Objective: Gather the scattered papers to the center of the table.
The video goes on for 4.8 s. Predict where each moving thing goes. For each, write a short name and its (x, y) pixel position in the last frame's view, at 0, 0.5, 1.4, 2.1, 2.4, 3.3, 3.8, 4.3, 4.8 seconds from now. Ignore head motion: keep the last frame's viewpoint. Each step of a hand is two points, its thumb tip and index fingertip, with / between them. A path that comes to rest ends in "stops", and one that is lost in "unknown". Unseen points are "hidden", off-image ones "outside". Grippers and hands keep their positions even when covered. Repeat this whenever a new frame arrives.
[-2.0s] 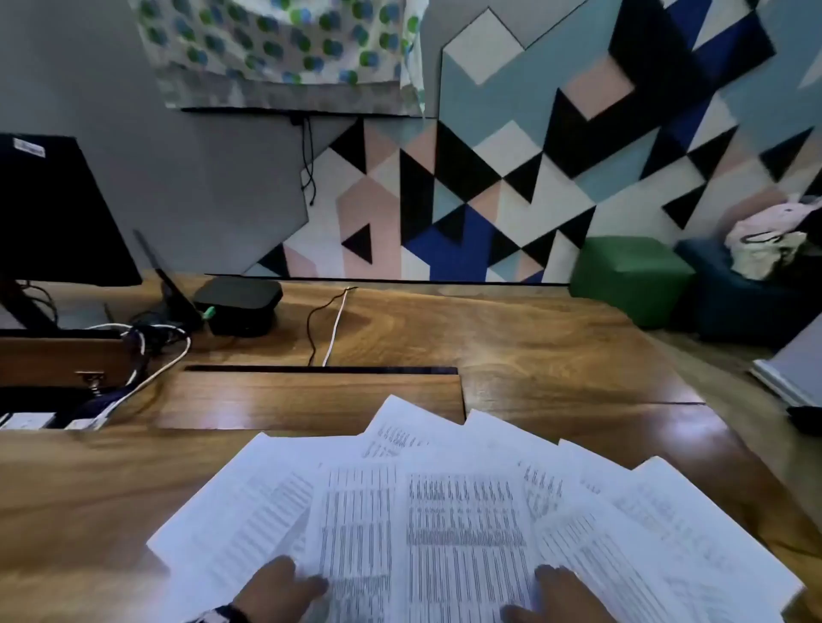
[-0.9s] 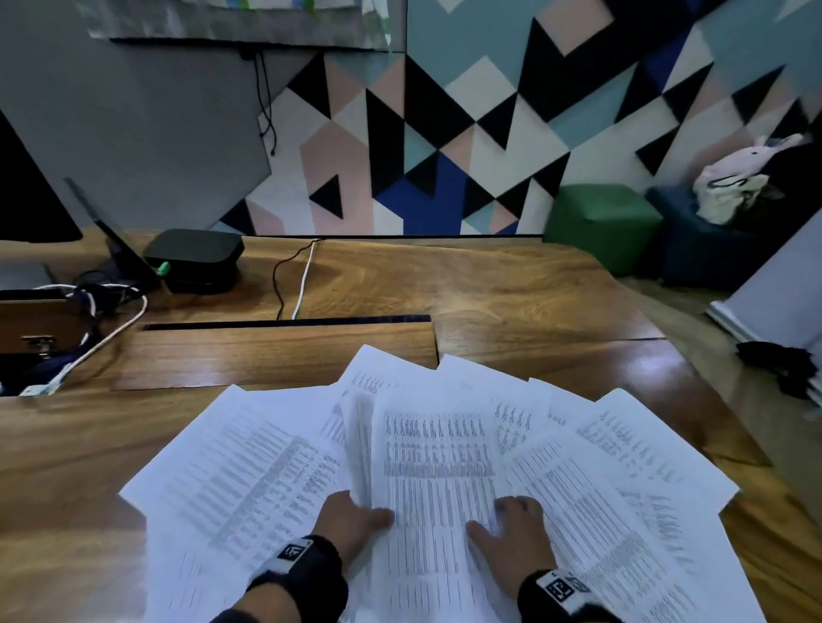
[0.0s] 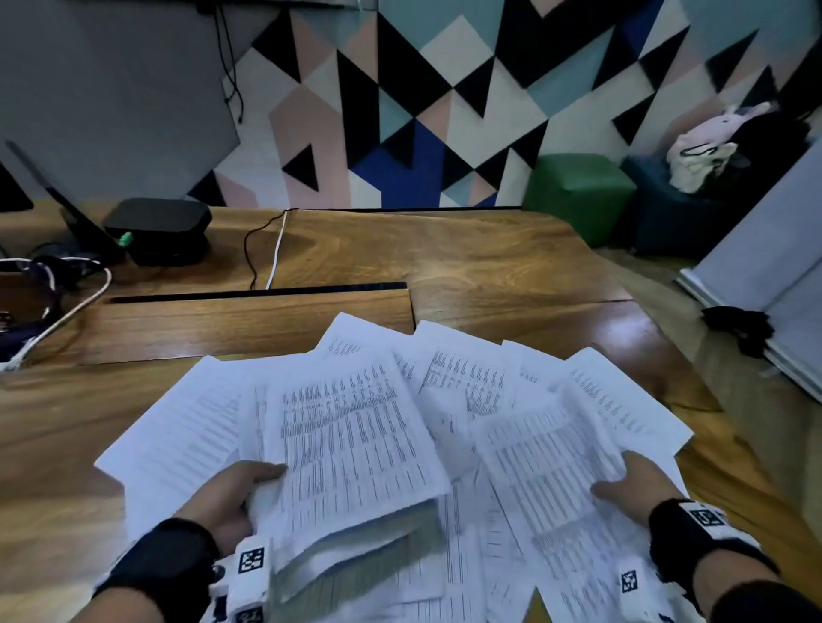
stack of printed white papers: (353, 462) (350, 469) (377, 478) (372, 460) (372, 486) (380, 463) (371, 482) (327, 487) (328, 479)
left hand: (285, 483)/(299, 484) (291, 483)/(293, 486) (323, 497)/(321, 496) unknown
right hand: (591, 490)/(598, 473) (637, 499)/(667, 510) (634, 426)/(637, 434) (445, 364)/(460, 381) (431, 391)/(451, 411) (505, 423)/(515, 427) (431, 471)/(444, 488) (458, 451)/(475, 445) (440, 447)/(449, 437)

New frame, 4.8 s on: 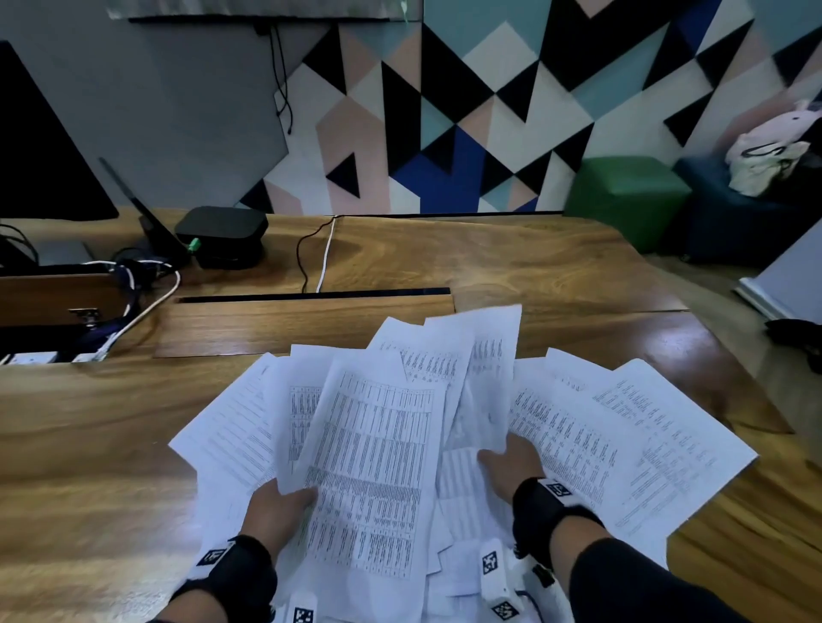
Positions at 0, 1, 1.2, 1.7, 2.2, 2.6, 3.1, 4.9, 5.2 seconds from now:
stack of printed white papers: (375, 475) (413, 470) (409, 466) (443, 439) (417, 478) (408, 476) (386, 472) (405, 494) (405, 489)
left hand: (313, 490)/(313, 487) (326, 480)/(339, 488) (319, 478)/(332, 485) (339, 502)/(352, 496) (380, 486)/(364, 495) (371, 493)/(360, 495) (338, 478)/(332, 472) (352, 482)/(349, 480) (354, 481)/(350, 478)
right hand: (485, 452)/(493, 442) (545, 428)/(540, 432) (595, 370)/(587, 372) (571, 347)/(577, 340) (460, 483)/(491, 470) (484, 443)/(489, 460) (539, 452)/(585, 470) (604, 489)/(609, 492) (635, 458)/(626, 451)

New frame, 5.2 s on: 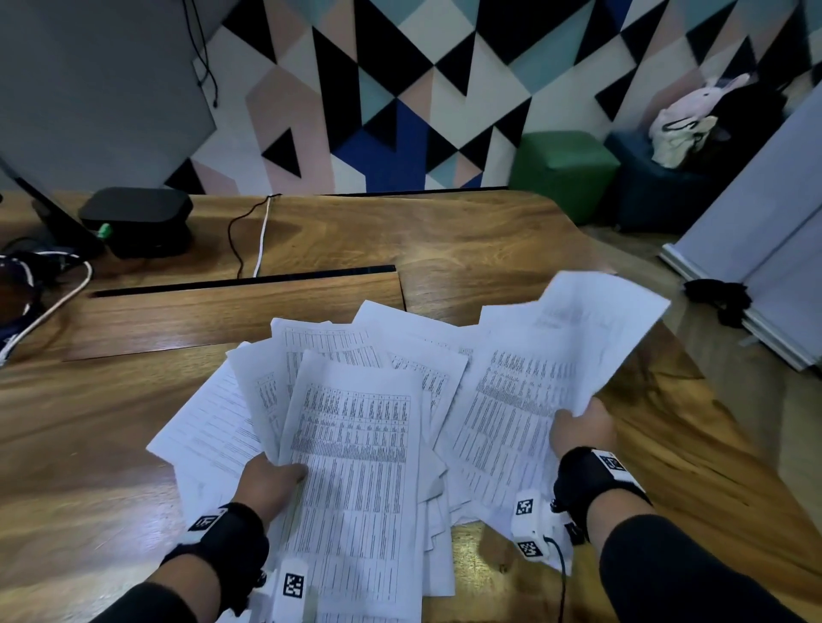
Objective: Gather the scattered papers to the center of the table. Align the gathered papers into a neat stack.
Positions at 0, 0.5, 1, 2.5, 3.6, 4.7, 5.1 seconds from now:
stack of printed white papers: (357, 469) (381, 451) (382, 472) (429, 467) (424, 459) (415, 445) (416, 442)
left hand: (304, 468)/(300, 466) (311, 465)/(312, 468) (326, 442)/(323, 454) (272, 433)/(245, 457) (313, 445)/(295, 450) (345, 467)/(338, 447) (354, 453)/(340, 408)
right hand: (571, 414)/(563, 408) (491, 333)/(491, 322) (421, 450)/(433, 453) (487, 443)/(481, 446) (484, 442)/(480, 438) (478, 442)/(480, 449) (498, 384)/(484, 420)

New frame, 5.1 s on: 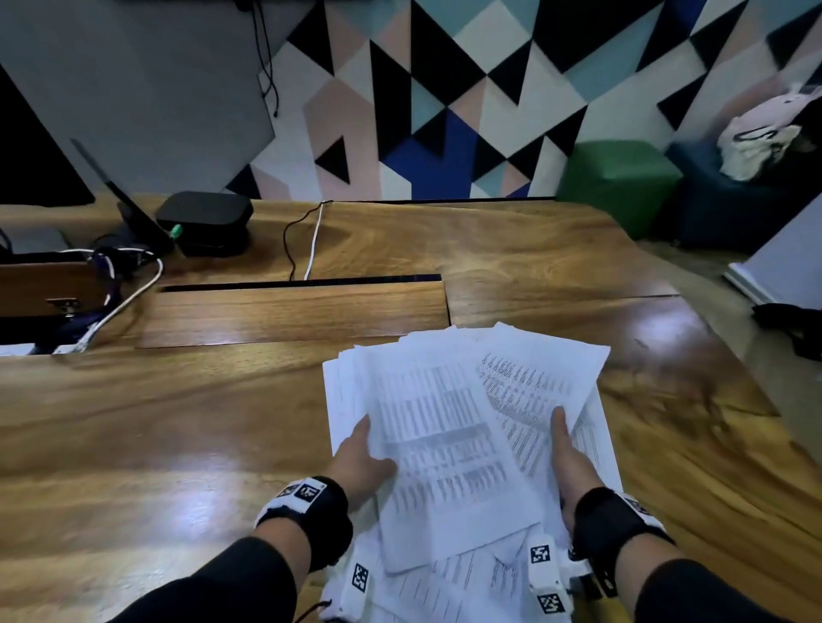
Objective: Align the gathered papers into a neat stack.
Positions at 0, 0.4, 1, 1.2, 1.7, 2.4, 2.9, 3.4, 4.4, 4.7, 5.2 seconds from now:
stack of printed white papers: (456, 456) (463, 438) (448, 399) (428, 367) (257, 382) (244, 411) (265, 410) (325, 465) (353, 457) (390, 446) (388, 451)
left hand: (394, 461)/(381, 414) (401, 454)/(350, 401) (408, 423)/(402, 406) (385, 401)/(384, 382) (210, 405)/(206, 391) (194, 433)/(191, 424) (231, 427)/(231, 421) (284, 487)/(279, 484) (318, 473)/(314, 471) (328, 465)/(328, 468) (344, 457)/(333, 458)
right hand: (546, 405)/(527, 440) (514, 461)/(512, 442) (495, 425)/(494, 427) (561, 391)/(501, 417) (391, 485)/(447, 418) (426, 461)/(476, 402) (543, 446)/(543, 445) (532, 474)/(589, 481) (514, 332)/(515, 322) (436, 442)/(448, 441) (429, 457)/(456, 434)

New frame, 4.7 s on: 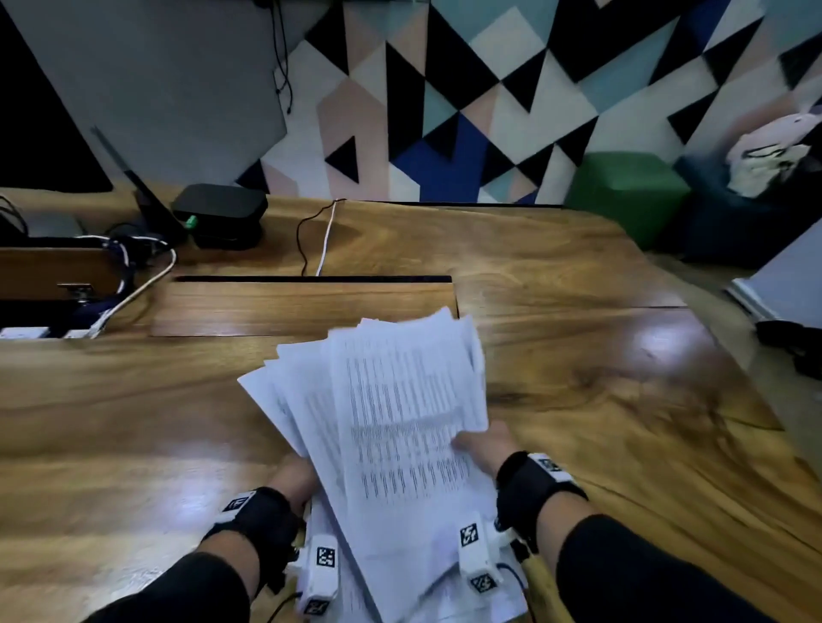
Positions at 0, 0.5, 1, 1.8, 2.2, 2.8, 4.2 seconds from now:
stack of printed white papers: (398, 443) (397, 448) (412, 463) (449, 310) (444, 292) (446, 332) (440, 386)
left hand: (336, 460)/(336, 462) (354, 451)/(341, 453) (368, 467)/(365, 450) (376, 370)/(375, 358) (373, 364)/(370, 349) (371, 379)/(371, 370) (382, 387)/(368, 370)
right hand: (446, 440)/(456, 441) (437, 455)/(463, 435) (456, 462)/(458, 450) (504, 370)/(504, 365) (508, 364)/(509, 352) (493, 373)/(493, 357) (498, 372)/(502, 381)

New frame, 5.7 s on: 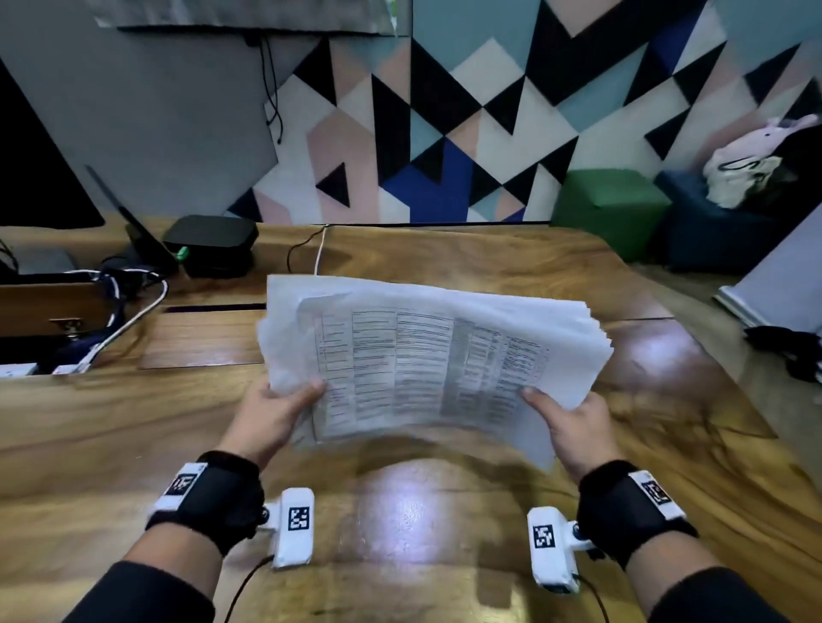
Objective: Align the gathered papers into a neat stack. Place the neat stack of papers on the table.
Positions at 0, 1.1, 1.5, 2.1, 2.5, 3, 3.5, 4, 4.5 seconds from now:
stack of printed white papers: (430, 362) (440, 385) (430, 403) (422, 408) (418, 359) (425, 348) (425, 370) (421, 364) (386, 394)
left hand: (322, 387)/(318, 370) (332, 400)/(333, 383) (317, 397)/(314, 380) (322, 425)/(323, 414) (371, 356)/(390, 348) (362, 375)/(357, 355) (349, 380)/(347, 373) (368, 389)/(366, 373) (353, 411)/(350, 391)
right hand: (524, 392)/(527, 381) (546, 398)/(540, 400) (542, 387)/(542, 402) (516, 408)/(515, 402) (491, 310)/(490, 305) (501, 355)/(496, 345) (498, 365)/(502, 347) (478, 405)/(469, 386) (466, 434)/(458, 408)

